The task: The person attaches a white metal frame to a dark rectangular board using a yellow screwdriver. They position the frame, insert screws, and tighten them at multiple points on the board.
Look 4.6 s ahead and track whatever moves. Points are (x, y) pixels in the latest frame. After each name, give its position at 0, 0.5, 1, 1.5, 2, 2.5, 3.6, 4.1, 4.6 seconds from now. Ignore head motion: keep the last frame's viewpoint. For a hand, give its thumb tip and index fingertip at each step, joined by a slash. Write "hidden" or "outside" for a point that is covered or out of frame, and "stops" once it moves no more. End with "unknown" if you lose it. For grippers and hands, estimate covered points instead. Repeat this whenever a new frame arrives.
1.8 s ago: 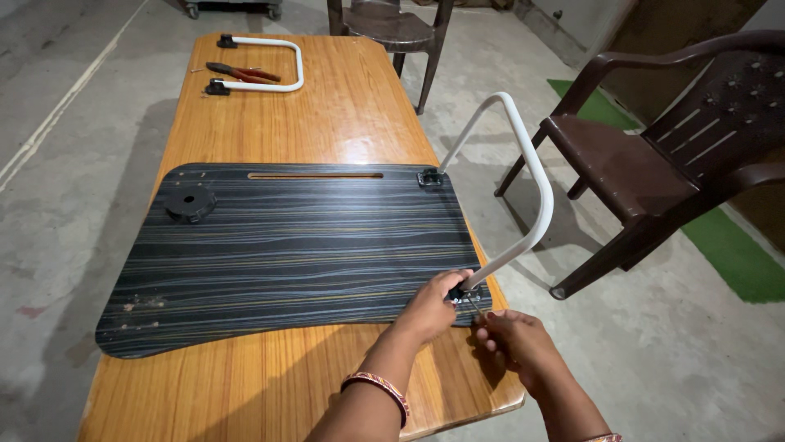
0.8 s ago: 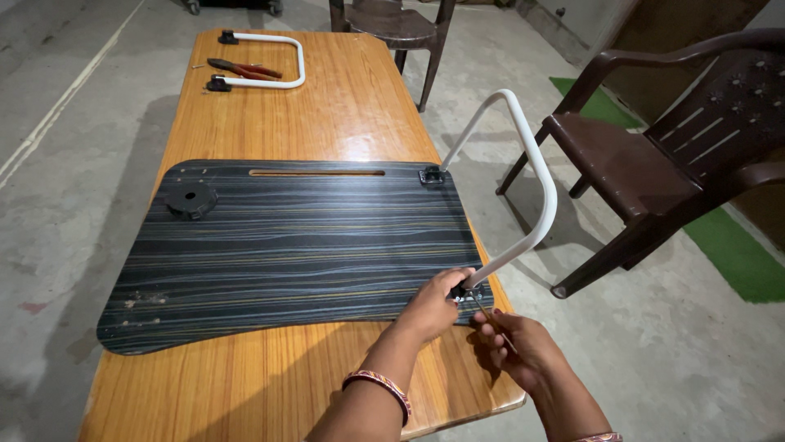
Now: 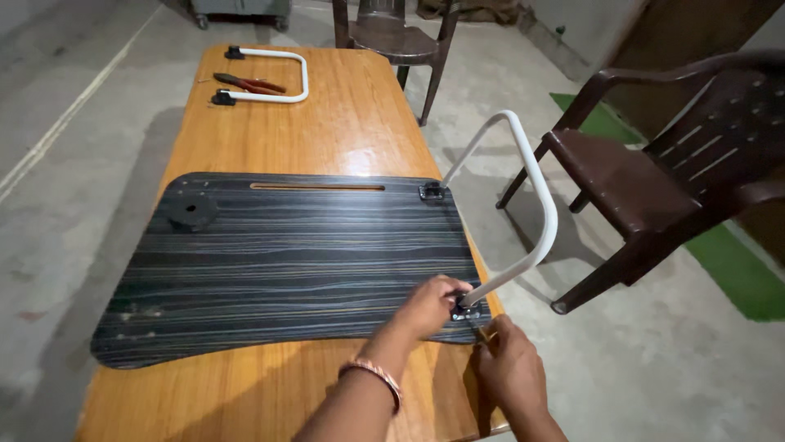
yellow screwdriver: (485, 333) (504, 326) (496, 324) (492, 321) (493, 320) (494, 318) (500, 323) (509, 328) (515, 333)
white U-shaped metal frame: (534, 169) (540, 169) (540, 172) (537, 164) (538, 165) (538, 165) (555, 172) (568, 183) (571, 183)
left hand: (450, 300)/(468, 289) (463, 296)/(466, 298) (465, 295)/(472, 300) (468, 289)/(468, 293) (463, 290)/(460, 292) (463, 291)/(464, 296) (472, 304)/(473, 304) (479, 313)/(480, 316) (483, 314)/(488, 317)
right hand: (483, 347)/(491, 335) (477, 323)/(478, 326) (463, 320)/(479, 304) (461, 317)/(478, 299) (461, 317)/(478, 301) (462, 316)/(479, 300) (465, 320)/(481, 317) (474, 331)/(486, 322) (477, 329)/(495, 326)

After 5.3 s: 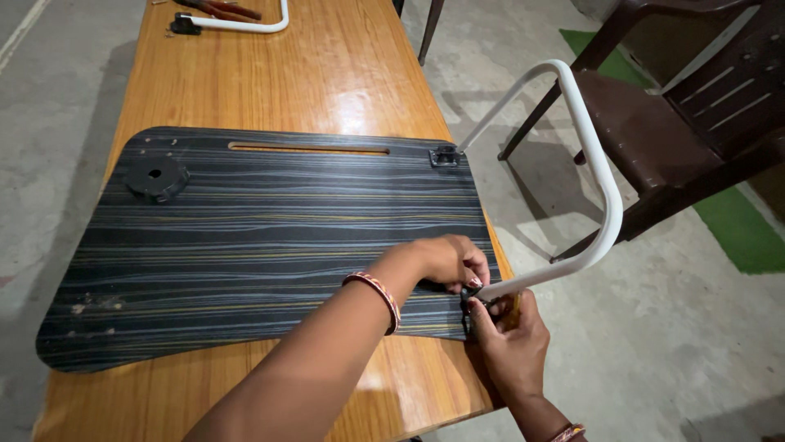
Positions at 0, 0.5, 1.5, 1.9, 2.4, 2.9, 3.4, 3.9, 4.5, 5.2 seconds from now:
yellow screwdriver: (514, 307) (515, 308) (511, 305) (509, 302) (495, 291) (496, 297) (497, 300) (489, 320) stops
white U-shaped metal frame: (590, 140) (593, 140) (588, 137) (586, 136) (564, 124) stops
left hand: (478, 284)/(482, 287) (479, 285)/(486, 286) (480, 271)/(472, 271) (434, 242)/(429, 245) (423, 245)/(429, 245) (459, 259)/(466, 263) (466, 290)/(471, 266) stops
right hand: (472, 302)/(496, 304) (474, 302)/(497, 303) (470, 300)/(492, 303) (468, 299)/(489, 300) (462, 289)/(480, 292) (467, 294)/(484, 292) (484, 300)/(498, 289) (490, 335)/(483, 328) (489, 336)/(482, 330) (495, 331)/(496, 328)

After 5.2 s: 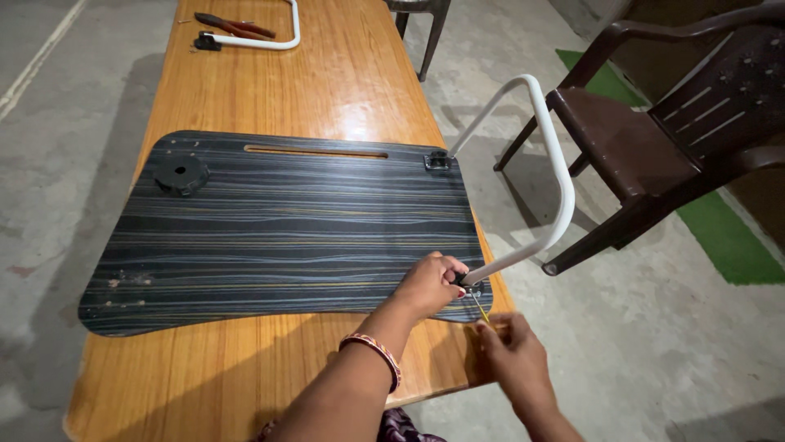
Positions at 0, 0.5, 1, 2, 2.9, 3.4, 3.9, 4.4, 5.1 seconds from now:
white U-shaped metal frame: (552, 140) (551, 139) (551, 140) (553, 137) (506, 137) stops
left hand: (461, 293)/(464, 272) (461, 294)/(464, 273) (461, 294)/(465, 274) (464, 291)/(468, 270) (478, 285)/(480, 266) (460, 286)/(475, 267) stops
right hand: (489, 329)/(489, 327) (486, 330)/(493, 328) (485, 325)/(473, 327) (482, 323)/(472, 322) (486, 328)/(484, 317) (486, 320)/(490, 320) (492, 315)/(484, 324) (488, 322)/(495, 310) (483, 322)/(490, 326)

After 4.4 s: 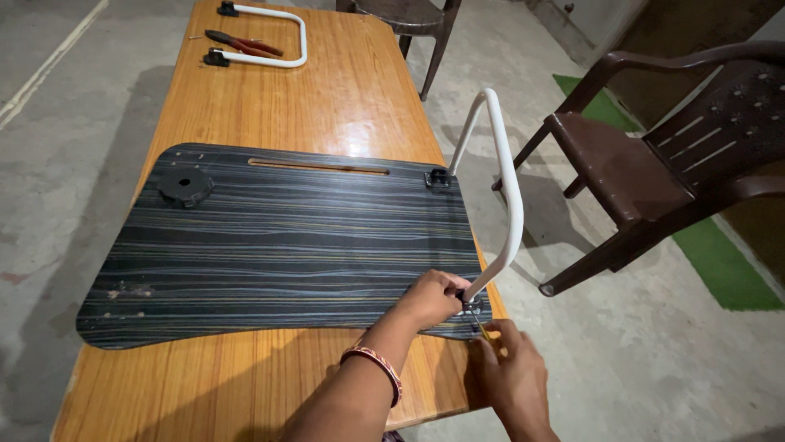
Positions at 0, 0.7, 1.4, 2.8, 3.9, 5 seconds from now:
right hand: (484, 341)/(492, 329) (480, 340)/(487, 344) (491, 341)/(487, 350) (481, 338)/(472, 344) (488, 339)/(478, 343) (487, 341)/(491, 328)

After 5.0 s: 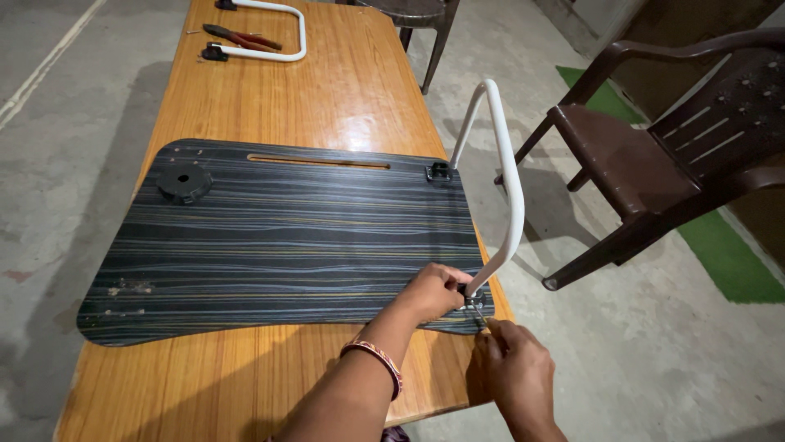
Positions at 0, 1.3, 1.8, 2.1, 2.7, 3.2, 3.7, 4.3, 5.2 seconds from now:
yellow screwdriver: (485, 323) (485, 330) (488, 329) (484, 330) (477, 331) (483, 326) (499, 328) (485, 328) (478, 329)
left hand: (459, 304)/(475, 285) (458, 302)/(472, 286) (458, 302)/(471, 287) (459, 301)/(472, 285) (459, 303)/(473, 287) (459, 305)/(471, 290) (466, 311)/(465, 290) (443, 306)/(443, 273) (430, 280)/(434, 270)
right hand: (488, 337)/(492, 323) (489, 342)/(489, 337) (488, 345)/(496, 332) (483, 340)/(490, 335) (475, 339)/(466, 339) (481, 340)/(487, 322) (489, 345)/(489, 332) (489, 338)/(481, 336) (486, 337)/(476, 341)

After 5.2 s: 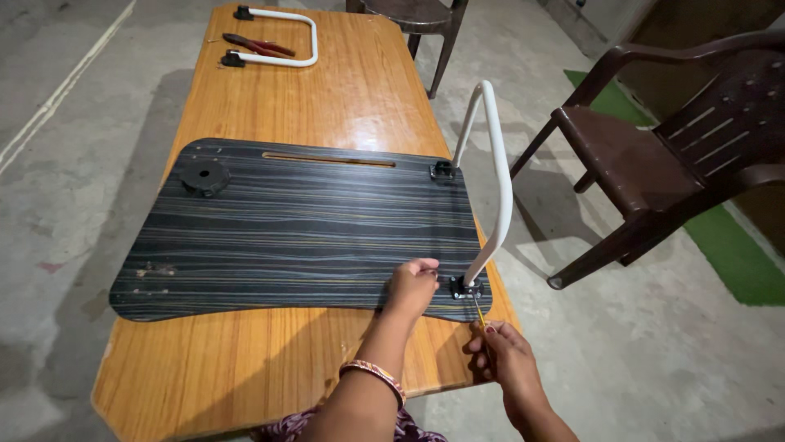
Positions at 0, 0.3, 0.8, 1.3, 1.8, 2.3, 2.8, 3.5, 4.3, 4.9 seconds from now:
left hand: (436, 275)/(440, 266) (455, 281)/(466, 271) (467, 290)/(479, 284) (461, 292)/(478, 281) (462, 291)/(473, 279) (462, 288)/(472, 278) (461, 287)/(469, 272) (464, 287)/(467, 281) stops
right hand: (489, 329)/(480, 333) (493, 331)/(480, 335) (493, 332)/(489, 336) (495, 330)/(487, 337) (494, 334)/(502, 330) (493, 335)/(488, 336) (493, 332)/(484, 336) (494, 332)/(484, 336) (492, 327)/(487, 330) (490, 328)/(500, 322)

